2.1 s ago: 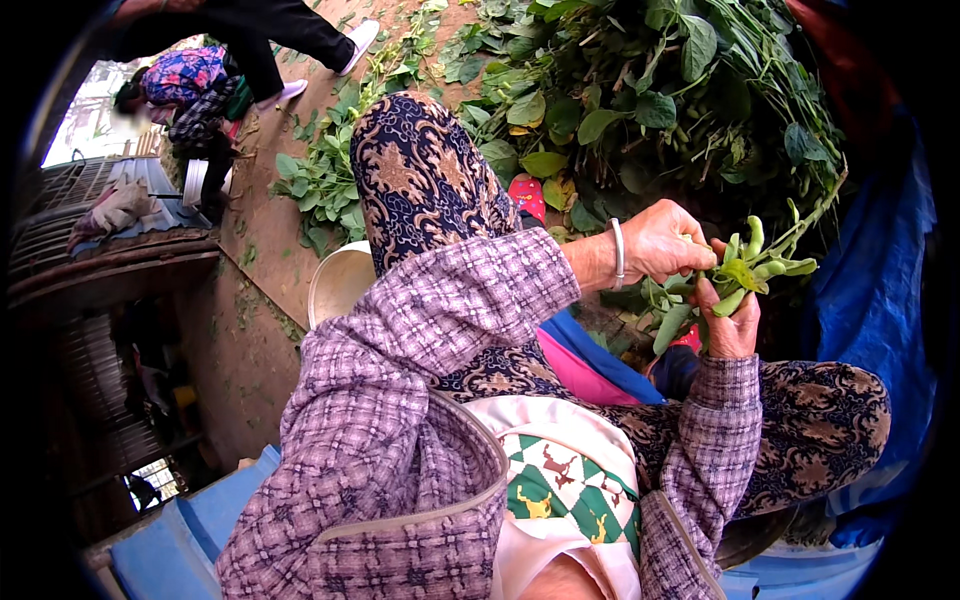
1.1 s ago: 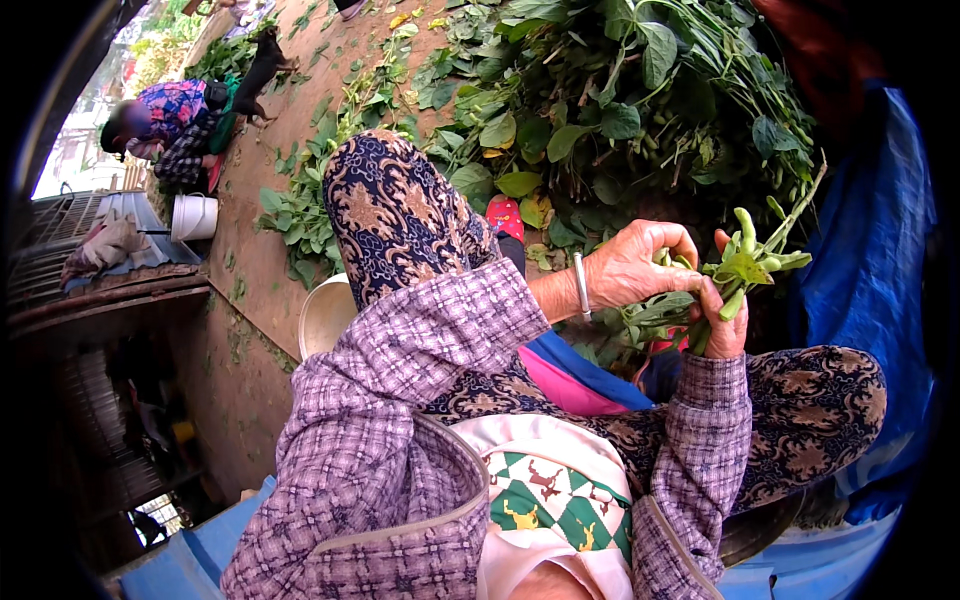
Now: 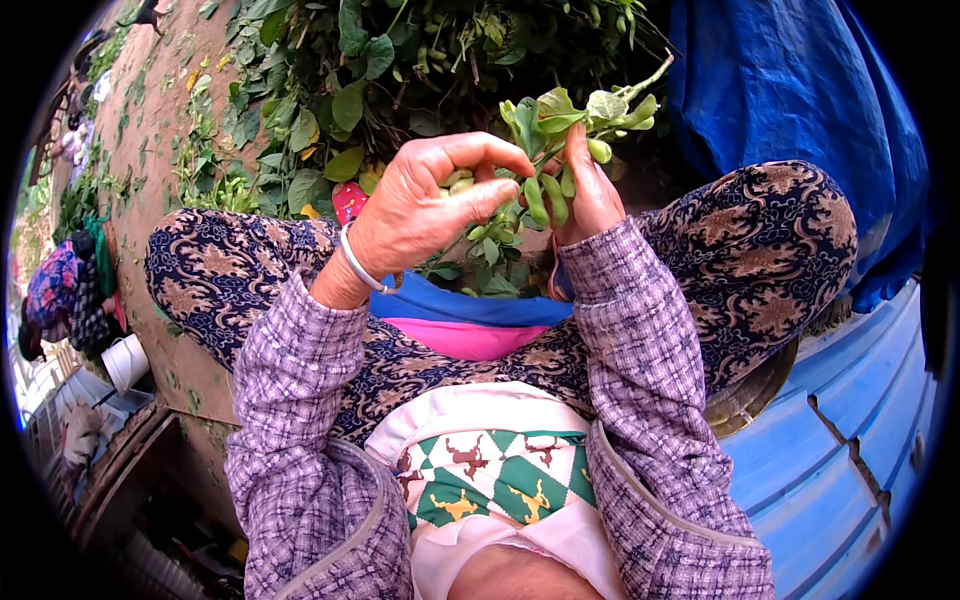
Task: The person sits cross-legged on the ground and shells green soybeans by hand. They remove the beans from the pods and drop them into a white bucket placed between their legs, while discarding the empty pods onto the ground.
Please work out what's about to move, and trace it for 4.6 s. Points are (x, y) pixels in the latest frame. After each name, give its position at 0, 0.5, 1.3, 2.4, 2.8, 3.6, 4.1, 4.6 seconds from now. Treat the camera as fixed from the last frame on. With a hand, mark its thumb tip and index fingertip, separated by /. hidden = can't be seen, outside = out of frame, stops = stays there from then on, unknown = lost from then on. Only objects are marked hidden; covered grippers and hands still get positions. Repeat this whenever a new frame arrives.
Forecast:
leafy soybean stalk with pods: (552, 142) (570, 133) (584, 135) (583, 183) (593, 201) (641, 202) (618, 202) (604, 196)
handful of green soybean pods: (461, 181) (415, 154) (442, 156) hidden hidden (526, 220) (508, 216) (495, 231)
left hand: (516, 189)/(531, 172) (471, 138)/(481, 133) (489, 153)/(492, 147) (518, 203)/(532, 195) (526, 233)/(549, 220) (588, 222)/(577, 219) (558, 219)/(552, 219) (552, 235)/(541, 227)
right hand: (586, 120)/(527, 125) (537, 139)/(529, 114) (535, 151)/(524, 122) (540, 226)/(548, 146) (563, 246)/(564, 152) (584, 204)/(612, 149) (562, 216)/(570, 157) (558, 207)/(568, 151)

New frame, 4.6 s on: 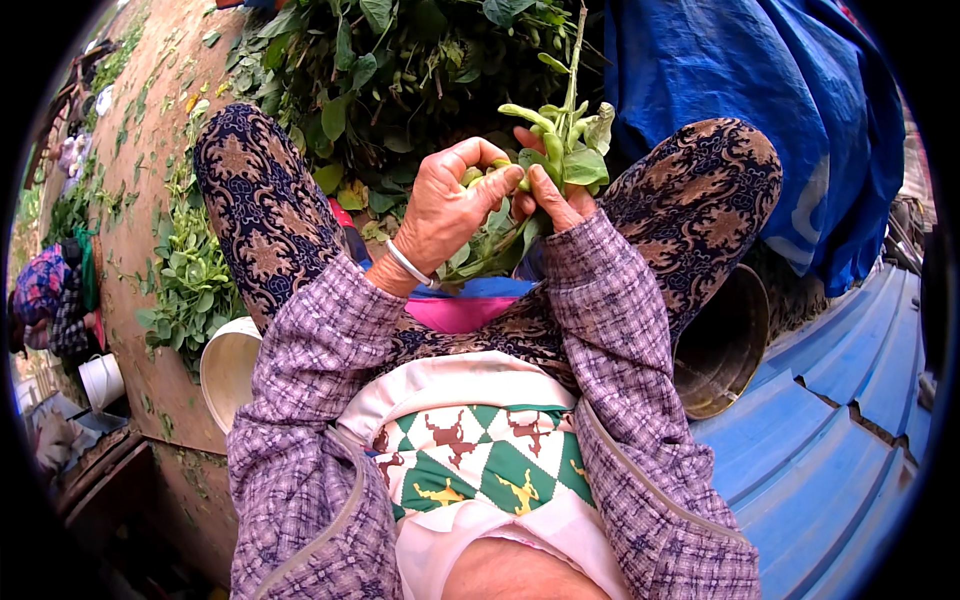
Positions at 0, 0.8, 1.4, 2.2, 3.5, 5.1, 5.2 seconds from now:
leafy soybean stalk with pods: (561, 154) (560, 158) (558, 153) (582, 146) (562, 154) (519, 153) (520, 152)
handful of green soybean pods: (477, 175) (477, 173) (476, 178) hidden (470, 203) hidden hidden
left hand: (521, 172)/(512, 174) (521, 172)/(520, 174) (508, 180)/(517, 177) (525, 235)/(519, 253) (497, 198)/(500, 208) (484, 180)/(497, 182) (484, 181)/(498, 182)
right hand: (526, 173)/(532, 134) (537, 165)/(526, 129) (532, 168)/(535, 130) (584, 150)/(545, 117) (531, 171)/(528, 162) (500, 197)/(494, 180) (502, 197)/(494, 180)

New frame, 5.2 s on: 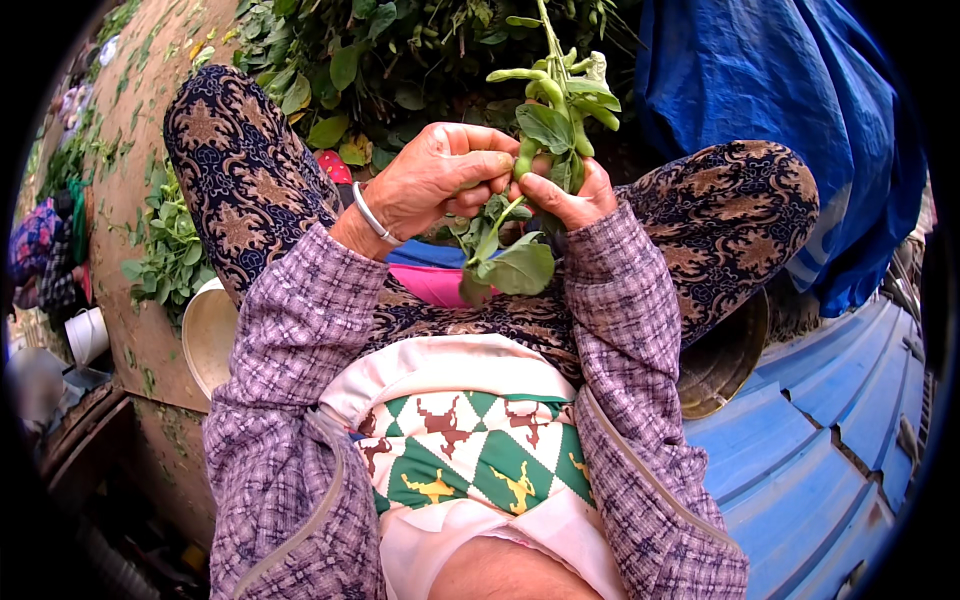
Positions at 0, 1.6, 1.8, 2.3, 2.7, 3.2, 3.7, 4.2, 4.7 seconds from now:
leafy soybean stalk with pods: (552, 129) (518, 137) (524, 127) (526, 128) (530, 125) (509, 129) (514, 128) (522, 120) (516, 114)
handful of green soybean pods: hidden (467, 186) (466, 176) (468, 172) (469, 170) hidden hidden hidden (364, 180)
left hand: (507, 157)/(523, 160) (486, 184)/(498, 183) (493, 174)/(500, 170) (495, 159)/(500, 170) (507, 175)/(508, 170) (502, 189)/(509, 179) (508, 190)/(509, 167) (516, 176)/(522, 159) (380, 181)/(396, 173)
right hand: (525, 177)/(517, 155) (495, 194)/(500, 153) (507, 174)/(516, 133) (507, 170)/(514, 126) (516, 166)/(517, 133) (507, 177)/(508, 128) (519, 177)/(517, 126) (519, 169)/(522, 120) (507, 167)/(504, 135)

